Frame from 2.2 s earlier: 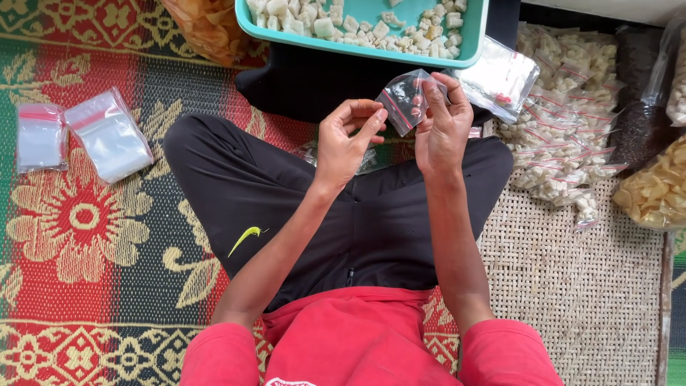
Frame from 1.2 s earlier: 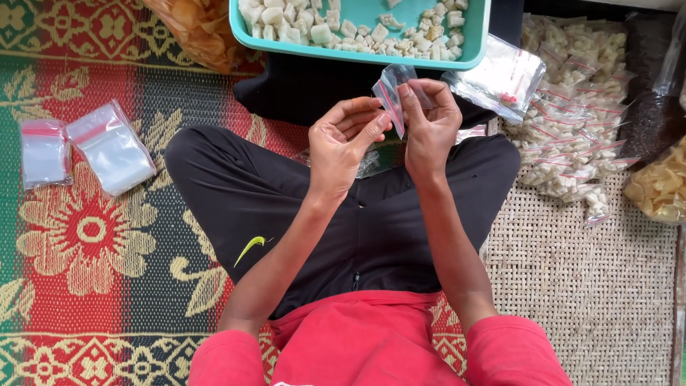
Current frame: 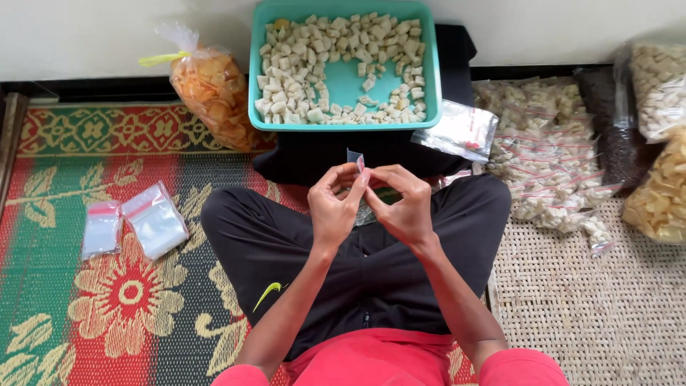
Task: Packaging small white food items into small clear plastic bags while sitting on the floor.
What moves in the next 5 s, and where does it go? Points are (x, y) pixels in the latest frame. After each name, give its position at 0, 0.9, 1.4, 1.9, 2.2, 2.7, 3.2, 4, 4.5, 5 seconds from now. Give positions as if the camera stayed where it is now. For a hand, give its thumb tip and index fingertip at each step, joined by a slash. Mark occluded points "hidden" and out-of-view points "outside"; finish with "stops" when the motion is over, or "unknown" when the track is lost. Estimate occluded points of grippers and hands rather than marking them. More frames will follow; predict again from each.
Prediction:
small clear zip bag with red stripe: (357, 167) (377, 169) (371, 176) (373, 162) (360, 153) (367, 159) (347, 154) (333, 139) (336, 138) (325, 136)
left hand: (369, 174)/(361, 166) (373, 182)/(369, 181) (370, 170)/(371, 179) (369, 164)/(364, 171) (368, 148)/(361, 121) (391, 171)/(371, 124) (366, 163)/(353, 125) (337, 150)/(327, 118) (331, 137)/(337, 117) (349, 149)/(346, 117)
right hand: (363, 184)/(364, 177) (374, 193)/(372, 190) (375, 180)/(378, 173) (382, 157)/(379, 150) (380, 155)/(378, 148) (375, 154)/(383, 146) (349, 159)/(347, 152) (343, 122)/(334, 125) (356, 121)/(353, 122) (327, 132)/(326, 130)

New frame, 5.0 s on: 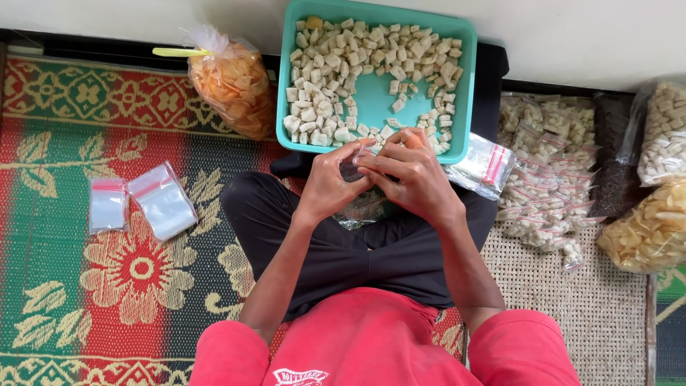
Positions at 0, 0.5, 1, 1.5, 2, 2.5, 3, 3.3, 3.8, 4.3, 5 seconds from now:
small clear zip bag with red stripe: (357, 164) (334, 154) (334, 139) (349, 112) (344, 97) (340, 84) (348, 87) (348, 90) (341, 84) (348, 92) (347, 89)
small white food cube: hidden hidden hidden hidden hidden hidden (386, 73) (356, 79) hidden hidden hidden
left hand: (377, 176)/(377, 143) (352, 163)/(343, 132) (353, 149)/(338, 113) (364, 117)/(354, 81) (363, 101)/(344, 64) (364, 88)/(342, 66) (365, 91)/(345, 70) (364, 99)/(348, 70) (360, 90)/(343, 70) (365, 98)/(349, 74) (359, 98)/(343, 71)
right hand: (362, 165)/(361, 163) (376, 119)/(373, 113) (353, 103)/(346, 87) (373, 94)/(379, 80) (379, 93)/(376, 80) (347, 114)/(346, 100) (389, 75)/(385, 64) (360, 85)/(359, 70) (363, 117)/(364, 100) (361, 104)/(369, 94) (357, 84)/(358, 71)

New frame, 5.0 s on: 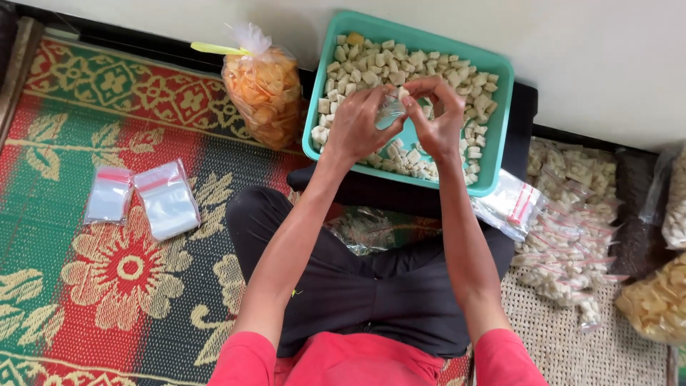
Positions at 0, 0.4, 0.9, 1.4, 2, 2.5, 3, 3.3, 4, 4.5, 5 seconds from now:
small clear zip bag with red stripe: (390, 107) (396, 99) (397, 97) (391, 99) (393, 109) (396, 102) (409, 94) (400, 90) (384, 104) (381, 96) (374, 83)
left hand: (400, 117)/(389, 89) (403, 112)/(390, 84) (396, 113)/(393, 80) (406, 114)/(400, 86) (401, 112)/(396, 107) (406, 115)/(397, 99) (401, 110)/(397, 102) (404, 114)/(401, 91) (399, 115)/(396, 105) (390, 102)/(389, 89) (385, 98)/(382, 79)
right hand: (404, 102)/(407, 90) (400, 113)/(398, 103) (415, 89)/(414, 87) (414, 91)/(409, 91) (409, 96)/(405, 93) (418, 92)/(416, 89) (432, 86)/(428, 83) (422, 90)/(421, 84) (403, 95)/(403, 89) (402, 99)/(429, 67) (395, 105)/(394, 110)

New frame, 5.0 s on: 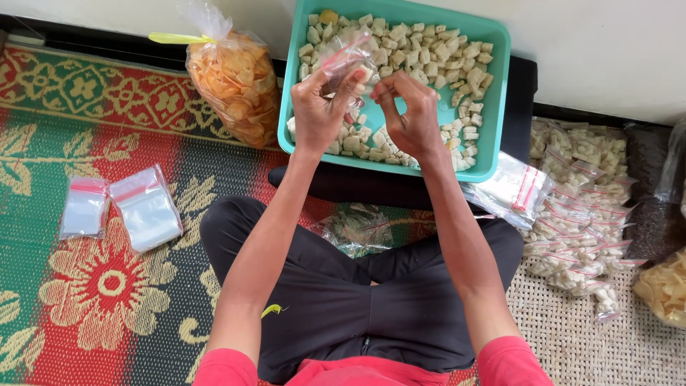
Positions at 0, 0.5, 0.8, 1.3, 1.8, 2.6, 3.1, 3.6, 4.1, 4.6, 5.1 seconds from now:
small clear zip bag with red stripe: (350, 63) (360, 56) (358, 53) (347, 75) (355, 75) (385, 59) (366, 75) (370, 88) (374, 80) (366, 86) (364, 84)
left hand: (364, 80)/(359, 58) (371, 82)/(365, 81) (370, 82)/(360, 82) (370, 82)/(363, 75) (375, 90)/(368, 66) (371, 93)/(366, 69) (370, 84)/(365, 81) (374, 92)/(369, 85) (373, 91)/(372, 86) (391, 98)/(366, 53) (387, 105)/(360, 58)
right hand: (377, 87)/(377, 94) (381, 83)/(383, 77) (376, 82)/(383, 84) (373, 94)/(376, 89) (369, 89)/(374, 91) (389, 91)/(386, 77) (382, 91)/(381, 82) (388, 88)/(390, 78) (384, 87)/(390, 72) (390, 93)/(377, 84) (378, 112)/(370, 81)

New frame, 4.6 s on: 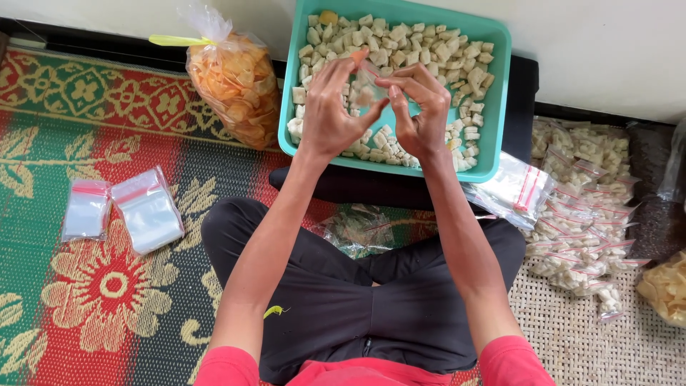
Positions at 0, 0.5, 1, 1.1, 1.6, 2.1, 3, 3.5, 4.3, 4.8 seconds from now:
left hand: (391, 96)/(367, 50) (388, 103)/(360, 55) (376, 91)/(351, 50) (376, 90)/(351, 49) (386, 98)/(364, 42) (389, 95)/(358, 39) (388, 97)/(360, 60) (391, 96)/(367, 54) (389, 97)/(366, 59) (384, 95)/(367, 55)
right hand: (391, 90)/(377, 82) (379, 110)/(370, 79) (406, 66)/(400, 51) (392, 73)/(392, 56) (393, 96)/(392, 72) (415, 51)/(424, 44) (373, 97)/(373, 84) (369, 102)/(369, 92) (374, 100)/(374, 91) (368, 104)/(357, 97)

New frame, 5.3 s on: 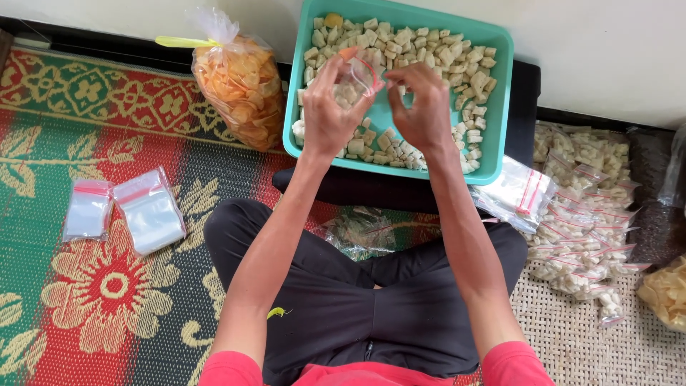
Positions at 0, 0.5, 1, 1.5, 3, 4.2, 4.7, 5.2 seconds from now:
small clear zip bag with red stripe: (355, 81) (352, 85) (365, 96) (364, 90) (373, 98) (371, 98) (370, 95) (363, 91)
left hand: (378, 86)/(355, 48) (376, 93)/(357, 59) (385, 98)/(371, 70) (386, 96)/(368, 64) (388, 103)/(380, 72) (399, 105)/(377, 74) (373, 108)/(379, 64) (376, 92)/(365, 55)
right hand: (392, 86)/(385, 77) (398, 97)/(392, 85) (390, 88)/(395, 72) (393, 89)/(385, 83) (388, 95)/(402, 85) (377, 117)/(371, 100) (362, 129)/(363, 118) (385, 129)/(378, 115)

